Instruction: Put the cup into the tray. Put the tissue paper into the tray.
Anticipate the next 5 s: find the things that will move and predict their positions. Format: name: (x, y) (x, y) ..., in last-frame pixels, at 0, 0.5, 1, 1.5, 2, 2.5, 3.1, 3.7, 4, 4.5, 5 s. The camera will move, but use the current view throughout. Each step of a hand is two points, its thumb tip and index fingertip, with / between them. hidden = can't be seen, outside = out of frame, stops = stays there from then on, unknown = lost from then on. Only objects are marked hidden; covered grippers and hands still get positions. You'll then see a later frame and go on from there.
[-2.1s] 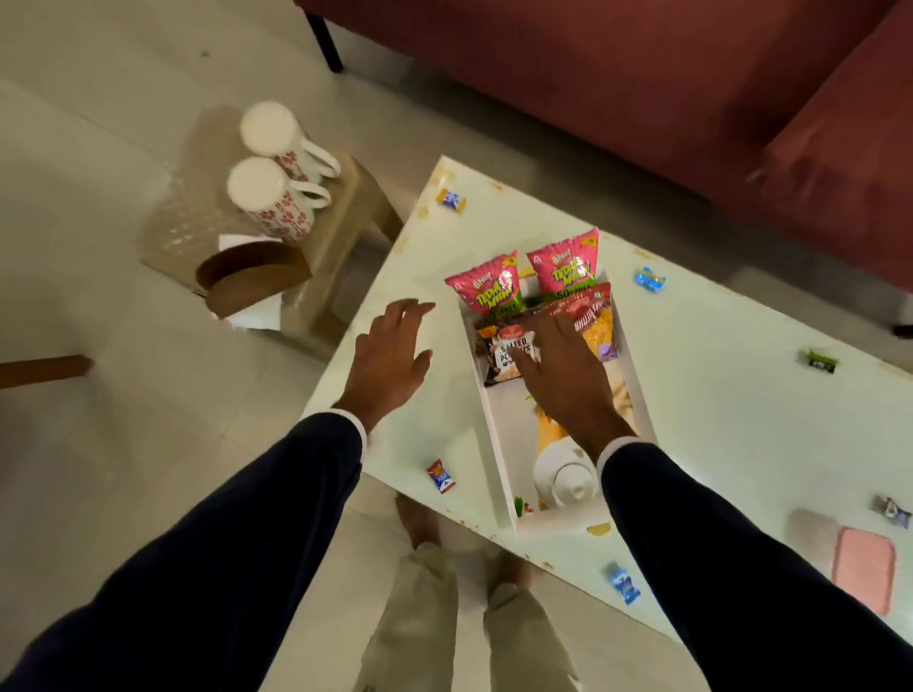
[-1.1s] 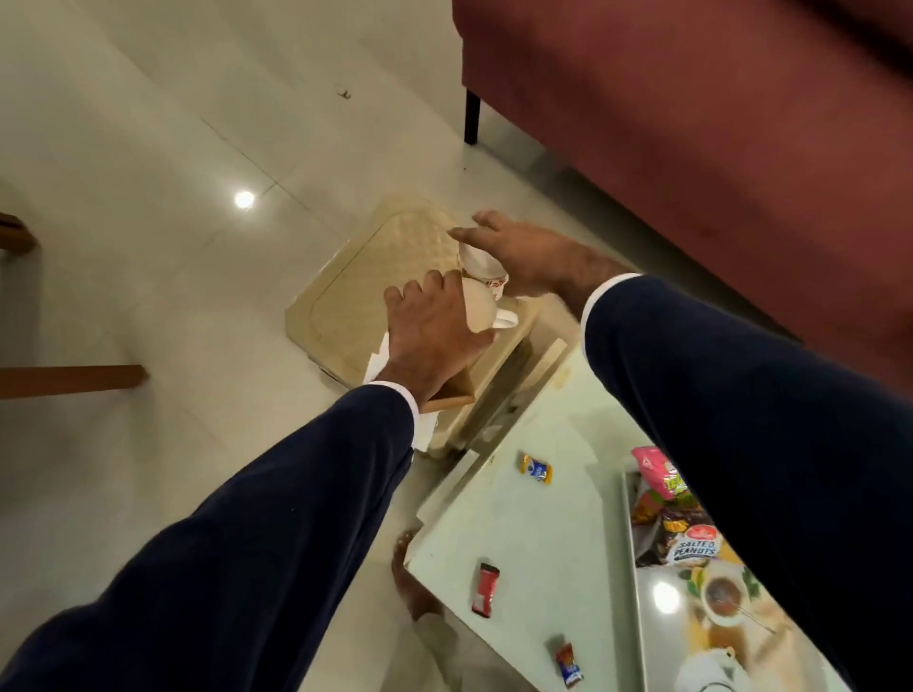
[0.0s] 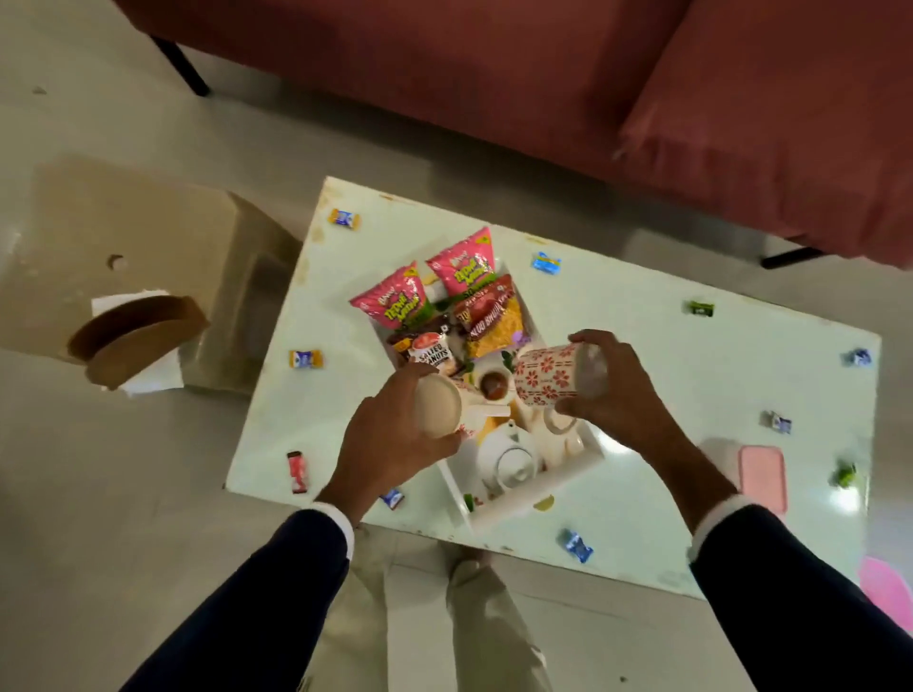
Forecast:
white mug with red floral pattern: (435, 405) (464, 399) (454, 394) stops
white mug with red floral pattern: (558, 374) (506, 377) (512, 370) (518, 364) stops
brown wooden napkin holder: (138, 338) (138, 338) (138, 338) (138, 338) (88, 312) (1, 410) (47, 429) (299, 407) (438, 422) (569, 442) (565, 440)
white tissue paper: (151, 372) (151, 372) (151, 372) (151, 372) (151, 372) (134, 334) (133, 321) (269, 298) (452, 363) (572, 408) (581, 450)
left hand: (467, 437)/(434, 371) (477, 429)/(461, 372) (445, 410)/(417, 360) (118, 392)/(59, 343) (54, 322)/(50, 326) outside (25, 440)/(9, 448) (265, 419)/(253, 389) (418, 430)/(412, 383) (568, 444)/(547, 393) (587, 471)/(568, 422)
right hand: (556, 410)/(572, 342) (538, 389)/(503, 346) (486, 363)/(465, 329) (202, 353)/(196, 346) (173, 396)/(141, 368) (172, 381)/(122, 338) (149, 324)/(136, 322) (269, 305)/(252, 273) (481, 361)/(469, 358) (609, 424)/(617, 397) (601, 480)/(605, 409)

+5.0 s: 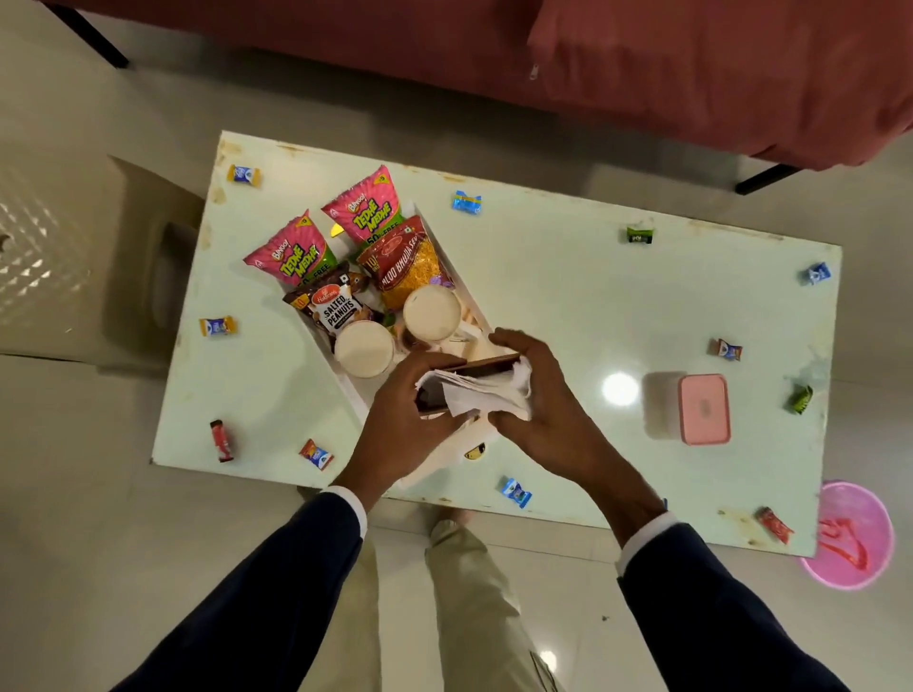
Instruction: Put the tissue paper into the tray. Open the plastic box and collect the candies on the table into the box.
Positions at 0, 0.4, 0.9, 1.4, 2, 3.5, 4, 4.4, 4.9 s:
white mug with red floral pattern: (367, 348) (367, 348) (367, 348) (367, 348) (370, 350) (459, 373) stops
white mug with red floral pattern: (431, 314) (431, 314) (431, 314) (431, 314) (435, 315) (470, 302) stops
brown wooden napkin holder: (468, 382) (437, 400) (431, 382) (429, 385) (427, 384) (518, 356) stops
white tissue paper: (482, 391) (447, 410) (456, 395) (461, 402) (460, 398) (549, 335) stops
white rectangular serving tray: (407, 347) (407, 347) (407, 347) (401, 339) (406, 344) (465, 340) stops
small clear plastic box: (688, 408) (688, 408) (688, 408) (688, 408) (688, 408) (688, 408) (688, 408) (688, 408) (709, 425)
pink plastic lid: (703, 408) (703, 408) (703, 408) (703, 408) (703, 408) (703, 408) (703, 408) (703, 408) (749, 432)
left hand: (475, 410)/(457, 362) (434, 430)/(428, 391) (401, 394)/(405, 367) (326, 251)/(317, 209) (352, 245)/(345, 215) (358, 327)/(317, 289) (481, 405)/(497, 368) (586, 444)/(616, 451) (754, 400)/(724, 399)
right hand: (495, 419)/(495, 344) (464, 420)/(445, 387) (476, 418)/(471, 353) (466, 437)/(525, 394) (475, 445)/(490, 443) (593, 362)/(603, 355) (623, 433)/(618, 408) (667, 423)/(729, 405) (756, 447)/(755, 412)

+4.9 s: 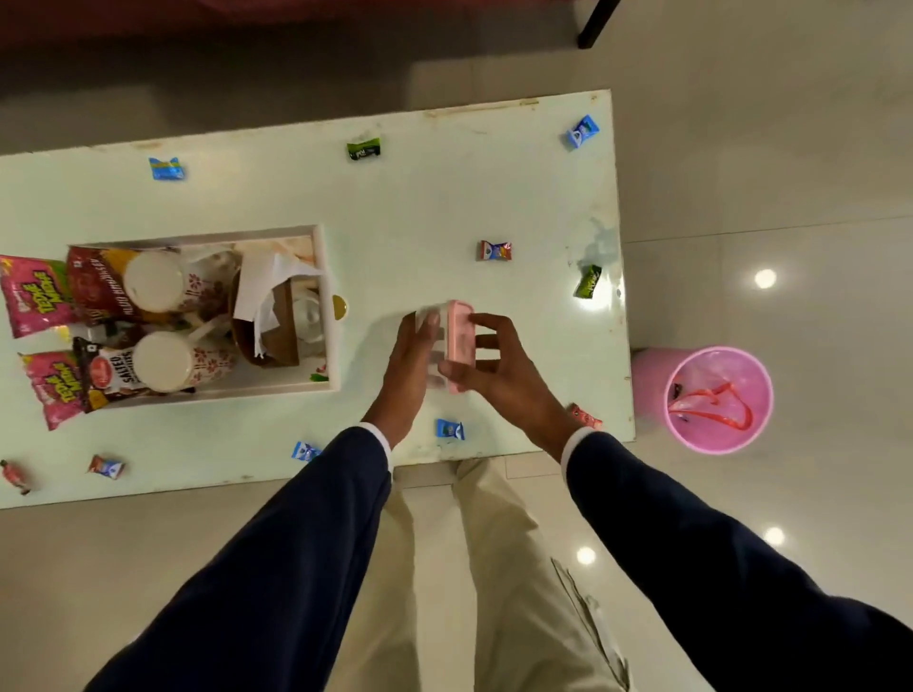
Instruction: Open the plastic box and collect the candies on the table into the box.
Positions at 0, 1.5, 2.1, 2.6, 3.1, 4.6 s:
pink plastic lid: (459, 344) (535, 330) stops
red wrapped candy: (14, 477) (14, 477) (14, 477) (14, 477) (10, 467) (439, 324)
orange and blue wrapped candy: (106, 467) (106, 467) (106, 467) (106, 467) (94, 461) (462, 328)
left hand: (432, 312)/(444, 313) (415, 342)/(411, 320) (279, 415)/(287, 388) (24, 495)/(22, 479) (19, 466)/outside (443, 320)/(429, 325)
right hand: (441, 362)/(469, 320) (458, 334)/(465, 304) (306, 393)/(296, 377) (106, 483)/(109, 452) (98, 464)/(98, 457) (460, 328)/(470, 316)

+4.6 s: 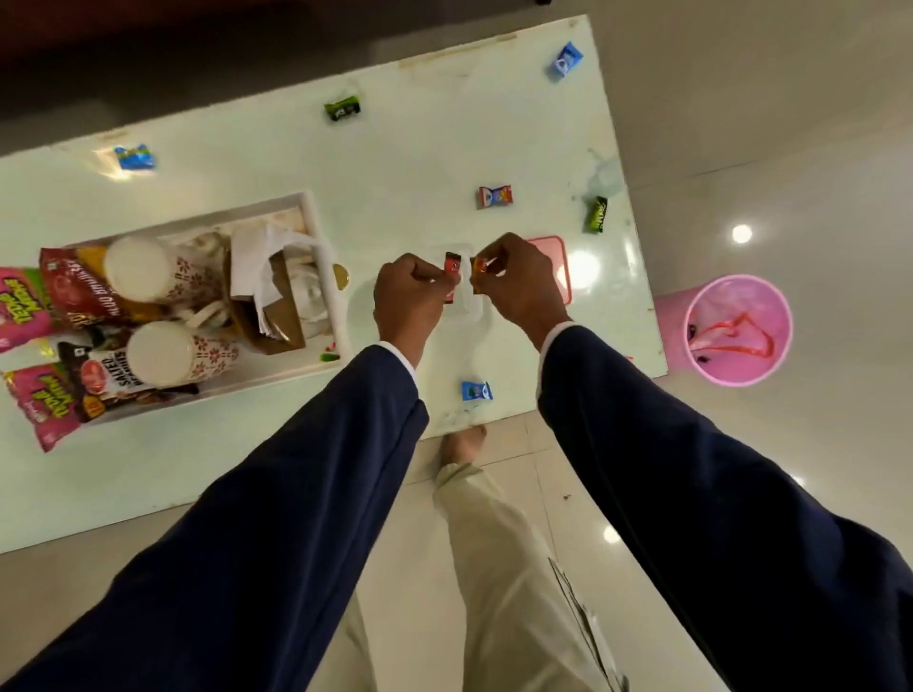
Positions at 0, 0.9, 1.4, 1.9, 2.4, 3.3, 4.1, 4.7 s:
orange and blue wrapped candy: (479, 267) (336, 294) hidden hidden hidden hidden hidden hidden
gold and blue wrapped candy: outside outside outside outside outside (404, 290) hidden hidden
gold and blue wrapped candy: outside outside outside outside outside (455, 285) hidden hidden
left hand: (455, 268)/(441, 277) (94, 317)/(99, 297) outside outside outside (409, 292)/(401, 289) (331, 405)/(333, 392) (335, 443)/(328, 433)
right hand: (475, 273)/(483, 260) (134, 289)/(124, 285) outside outside outside (453, 294)/(462, 284) (463, 399)/(463, 372) (469, 400)/(467, 373)

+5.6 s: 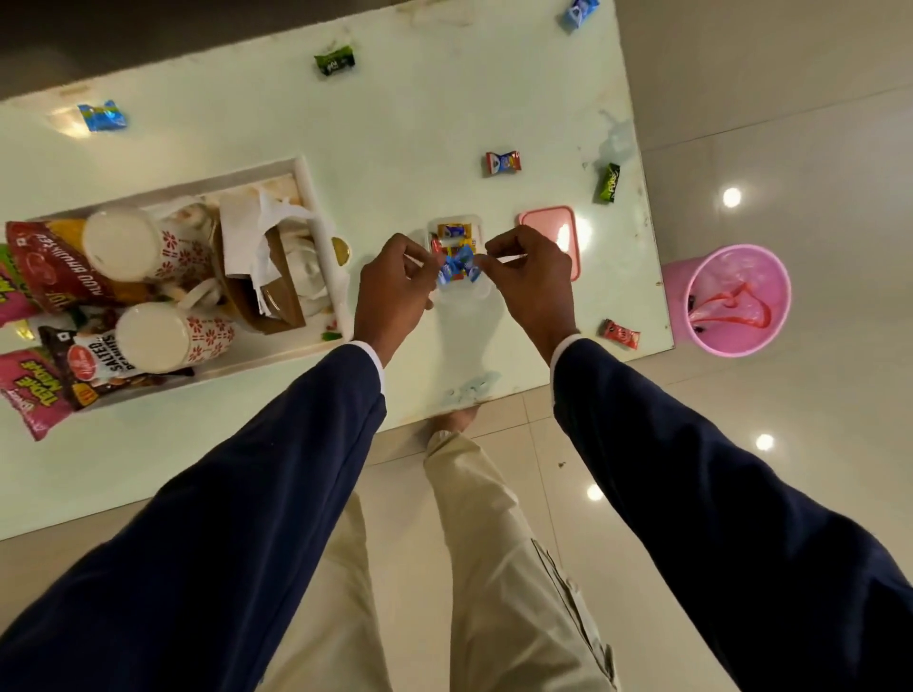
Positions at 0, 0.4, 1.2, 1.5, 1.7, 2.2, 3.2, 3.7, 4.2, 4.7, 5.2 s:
light blue and yellow wrapped candy: (101, 117) (101, 117) (101, 117) (124, 130) (104, 98) (436, 252) hidden hidden hidden hidden hidden
green and black wrapped candy: (335, 60) (335, 60) (313, 123) (325, 155) (353, 174) (501, 277) hidden hidden hidden hidden hidden
red wrapped candy: (619, 334) (619, 334) (619, 334) (619, 334) (619, 334) (619, 334) (597, 324) (640, 297) (621, 269) (490, 257) (482, 274)
green and black wrapped candy: (608, 183) (608, 183) (608, 183) (608, 183) (608, 183) (608, 183) (608, 183) (609, 179) (590, 189) (454, 258) (456, 256)
left hand: (438, 257)/(426, 264) (299, 208)/(310, 207) (82, 154)/(66, 109) (114, 134)/(100, 112) (96, 98)/(94, 83) (437, 265)/(439, 249) (553, 262)/(567, 259) (623, 197)/(606, 161) (599, 193)/(595, 180) (451, 270)/(438, 255) (419, 253)/(428, 236)
right hand: (482, 255)/(494, 252) (426, 197)/(425, 199) (302, 131)/(304, 127) (313, 163)/(312, 158) (342, 173)/(338, 166) (498, 280)/(504, 274) (610, 327)/(616, 321) (643, 308)/(648, 294) (621, 272)/(623, 280) (490, 257)/(487, 247) (527, 249)/(517, 240)

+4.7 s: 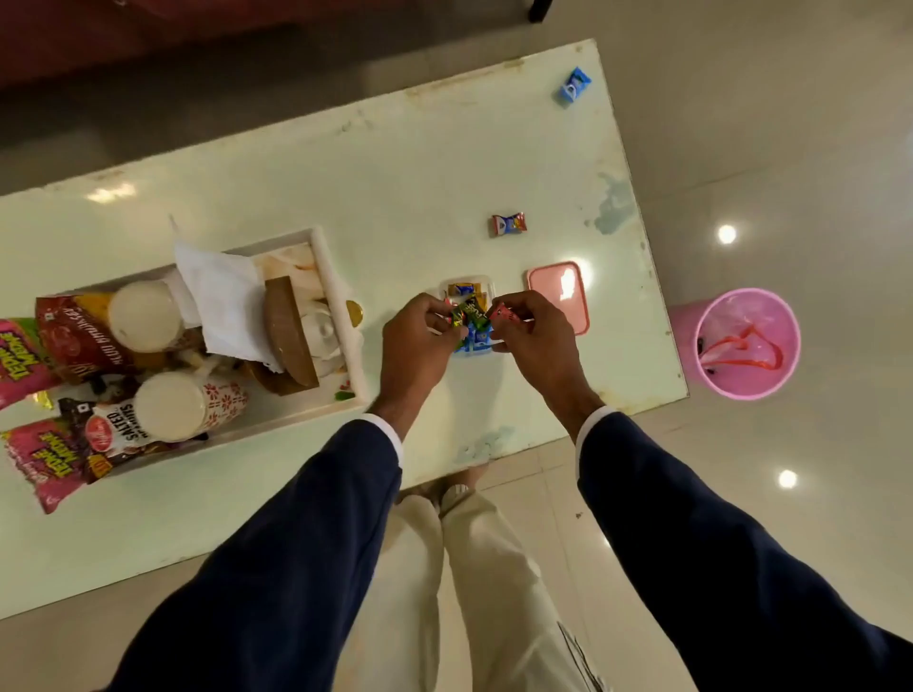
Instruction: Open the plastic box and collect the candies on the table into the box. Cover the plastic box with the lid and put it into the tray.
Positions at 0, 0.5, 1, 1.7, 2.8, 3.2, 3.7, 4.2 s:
pink plastic lid: (559, 295) (559, 295) (559, 295) (559, 295) (559, 295) (558, 294) (549, 281) (483, 327)
orange and blue wrapped candy: (508, 224) (508, 224) (513, 223) (470, 230) hidden hidden hidden hidden
blue wrapped candy: (573, 86) (573, 86) (573, 86) (578, 174) hidden hidden hidden hidden
left hand: (463, 329)/(450, 316) (432, 314)/(440, 298) (516, 235)/(510, 205) (490, 239)/(475, 234) (451, 345)/(438, 286) (446, 348)/(433, 287) (461, 327)/(448, 282) (460, 323)/(441, 304)
right hand: (502, 316)/(498, 306) (537, 307)/(527, 299) (611, 168)/(597, 143) (568, 174)/(587, 165) (499, 314)/(509, 318) (558, 316)/(564, 310) (534, 311)/(572, 273) (514, 326)/(498, 322)

